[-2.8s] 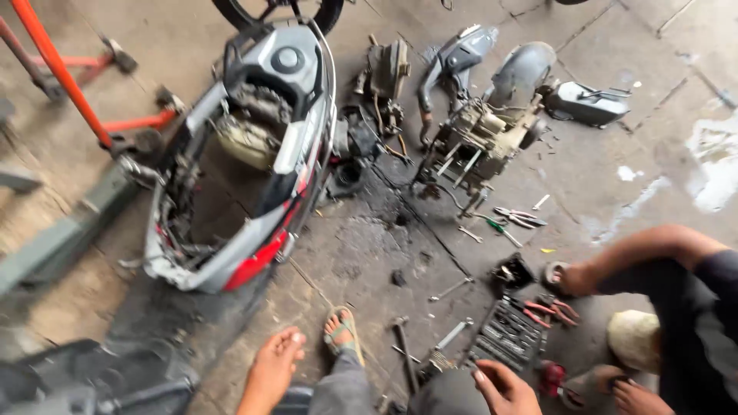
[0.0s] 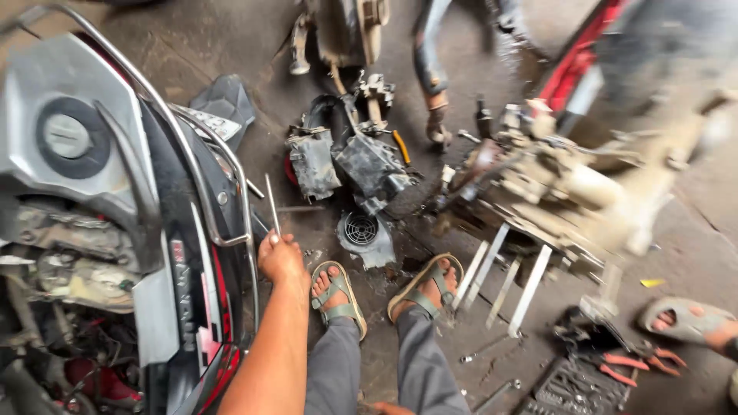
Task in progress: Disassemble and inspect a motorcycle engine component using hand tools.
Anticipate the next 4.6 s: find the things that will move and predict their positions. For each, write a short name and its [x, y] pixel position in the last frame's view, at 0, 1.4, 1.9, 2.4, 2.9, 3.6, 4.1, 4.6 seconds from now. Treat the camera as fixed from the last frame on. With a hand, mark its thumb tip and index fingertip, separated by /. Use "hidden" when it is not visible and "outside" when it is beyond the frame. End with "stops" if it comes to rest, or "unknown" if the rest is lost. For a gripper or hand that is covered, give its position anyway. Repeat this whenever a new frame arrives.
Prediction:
steel T-handle socket wrench: [273, 212] hidden outside outside outside outside outside outside
left hand: [272, 236]/[279, 230] outside outside outside outside outside outside outside

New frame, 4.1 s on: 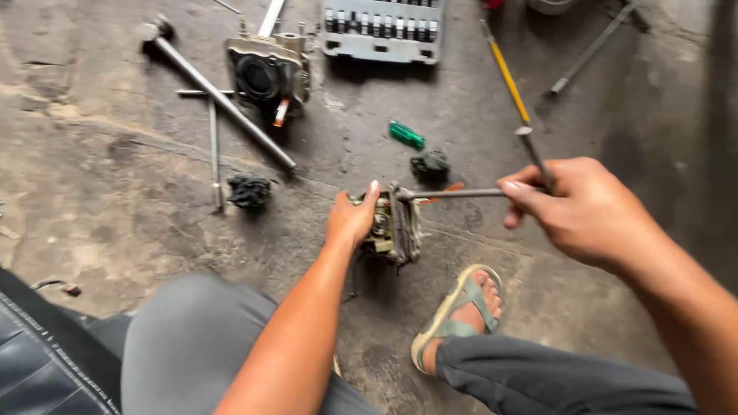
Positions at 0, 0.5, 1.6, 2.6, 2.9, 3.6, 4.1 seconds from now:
steel T-handle socket wrench: [479, 193] [465, 178] [463, 189] [518, 130] stops
engine cylinder head: [390, 226] [391, 219] [382, 220] [385, 221] [380, 222] [374, 223] [380, 218]
left hand: [377, 186]/[342, 193] [369, 189]/[353, 204] [380, 197]/[348, 205] [386, 196]/[340, 193] [388, 198]/[358, 199] stops
right hand: [504, 186]/[507, 199] [490, 141]/[519, 120] [481, 124]/[521, 92] [445, 209]/[438, 213] [420, 210]/[405, 207] stops

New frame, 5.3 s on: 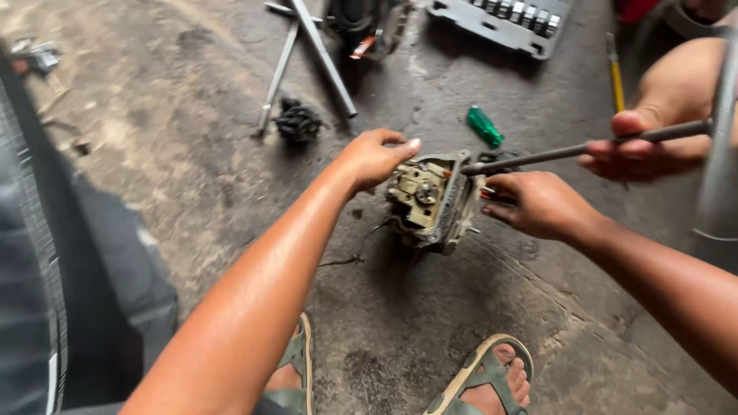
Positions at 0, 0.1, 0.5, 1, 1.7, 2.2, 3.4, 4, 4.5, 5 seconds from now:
engine cylinder head: [434, 199] [434, 200] [415, 193] [419, 186] [417, 185] [415, 183] [414, 189] [416, 192] [411, 197] [422, 206]
orange timing chain guide: [488, 193] [487, 194] [453, 180] [471, 175] [463, 173] [461, 171] [460, 173] [463, 179] [460, 186] [505, 184]
left hand: [422, 145]/[403, 144] [420, 151]/[409, 134] [422, 174]/[421, 159] [426, 165]/[426, 155] [421, 164]/[424, 157] [422, 163]/[423, 157] [424, 165]/[425, 157] [415, 160]/[422, 155] [431, 159]/[446, 150] [436, 156]/[437, 155]
right hand: [486, 211]/[487, 187] [489, 210]/[488, 185] [446, 165]/[453, 140] [474, 191]/[475, 154] [471, 187]/[470, 174] [470, 186]/[469, 176] [472, 176]/[462, 153] [471, 194]/[468, 185] [473, 198]/[468, 185] [522, 202]/[519, 190]

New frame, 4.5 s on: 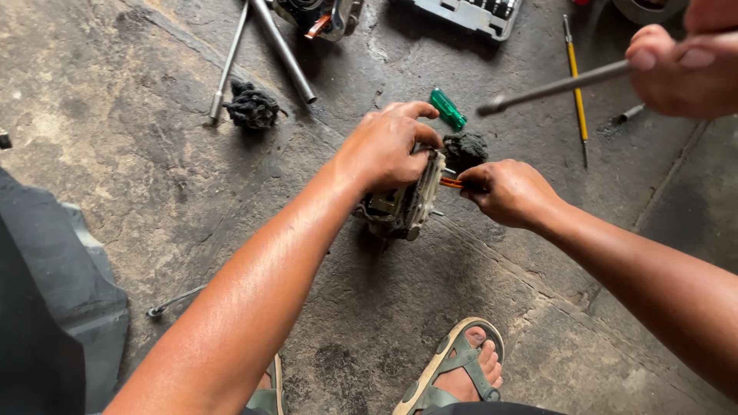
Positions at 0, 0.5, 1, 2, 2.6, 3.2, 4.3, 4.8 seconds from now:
engine cylinder head: [408, 198] [421, 208] [430, 203] [430, 203] [430, 203] [393, 203] [396, 202] [403, 196]
orange timing chain guide: [452, 182] [493, 178] [500, 184] [494, 207] [488, 222] stops
dark grey-green rag wad: [465, 150] [465, 150] [465, 150] [465, 150] [465, 150] hidden hidden [478, 159]
left hand: [424, 156]/[439, 146] [429, 152]/[429, 151] [437, 144]/[433, 145] [452, 172]/[441, 165] [439, 142]/[442, 133] [412, 123]/[409, 140] [399, 118]/[393, 126] [379, 143]/[364, 150]
right hand: [465, 194]/[458, 181] [513, 196]/[509, 184] [523, 199]/[516, 189] [521, 218]/[510, 208] [494, 190]/[491, 171] [423, 165]/[427, 156] [431, 153]/[444, 157] [497, 149]/[498, 139]

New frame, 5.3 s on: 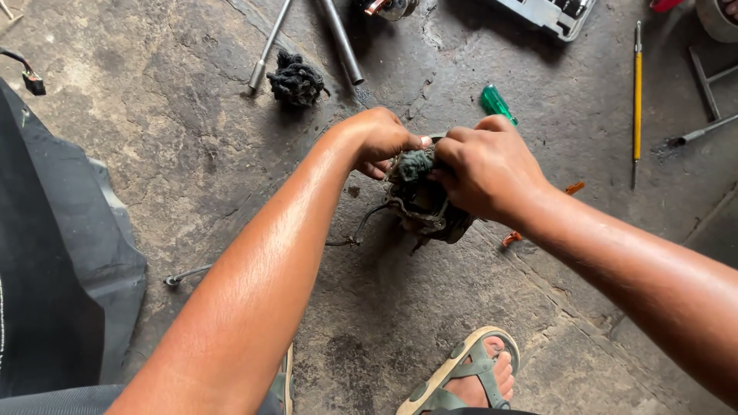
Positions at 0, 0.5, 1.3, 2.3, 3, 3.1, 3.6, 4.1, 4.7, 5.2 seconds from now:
engine cylinder head: [434, 202] [437, 200] [451, 184] [435, 200] [424, 208] stops
orange timing chain guide: [519, 232] [519, 232] [553, 220] [534, 177] stops
dark grey-green rag wad: [415, 168] [419, 168] [549, 206] stops
green screwdriver handle: [497, 104] [497, 104] [497, 104] [497, 104] [494, 132] [490, 128] [519, 156] [517, 130] [557, 118] [590, 107]
long yellow screwdriver shaft: [638, 105] [638, 105] [638, 105] [638, 105] [644, 107] [641, 120] outside outside outside outside
left hand: [434, 141]/[407, 153] [434, 147]/[411, 164] [431, 187]/[445, 159] [438, 207]/[436, 175] [526, 118]/[542, 106] [513, 112]/[523, 113] [606, 174]/[595, 157] [601, 153]/[593, 130] [544, 76]/[549, 135] outside
right hand: [436, 177]/[443, 165] [455, 159]/[442, 155] [587, 210]/[573, 199] [613, 206]/[623, 196] [631, 162]/[642, 153] [629, 165]/[651, 145] outside outside [598, 60]/[598, 38] [564, 133]/[552, 79]

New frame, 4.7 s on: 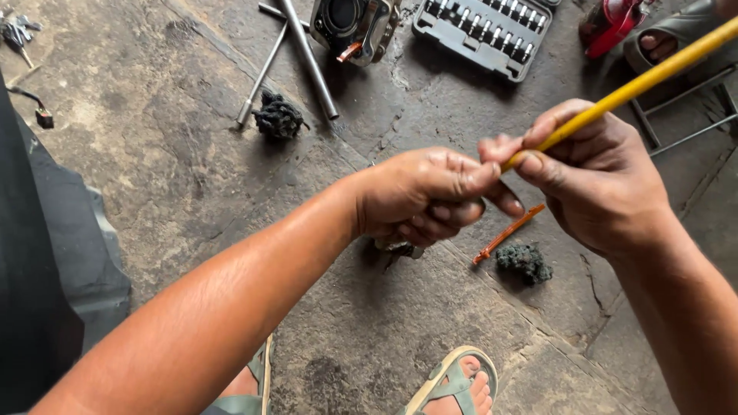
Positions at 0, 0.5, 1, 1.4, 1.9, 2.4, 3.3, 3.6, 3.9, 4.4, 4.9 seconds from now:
engine cylinder head: [398, 246] [398, 246] [417, 212] [428, 212] [430, 210] [422, 201] [440, 242] [450, 267] [476, 271] [469, 278] [470, 279]
green screwdriver handle: [527, 183] [544, 172] [602, 144] [660, 116] [647, 113] [626, 137] [626, 270] [585, 328] [593, 331] [607, 337] [598, 326]
long yellow screwdriver shaft: [623, 95] [450, 97] [507, 162] [489, 172] [475, 165] [442, 135] [479, 236] [477, 277] [500, 269] [529, 288] [525, 278]
left hand: [497, 169]/[509, 211] [409, 34]/[417, 40] [398, 188]/[389, 170] [406, 223]/[411, 170] [406, 220]/[407, 169] [425, 206]/[382, 158] [394, 185]/[379, 215] [436, 220]/[431, 234] [456, 232]/[453, 246] [460, 236]/[460, 244] [462, 239]/[454, 254]
right hand: [536, 158]/[533, 143] [526, 201]/[511, 155] [715, 133]/[661, 147] [734, 118]/[618, 149] [706, 116]/[601, 152] [700, 152]/[663, 170] [665, 262]/[635, 234] [582, 326]/[570, 320] [593, 313]/[574, 307] [596, 352]/[585, 341] [597, 342]/[579, 331]

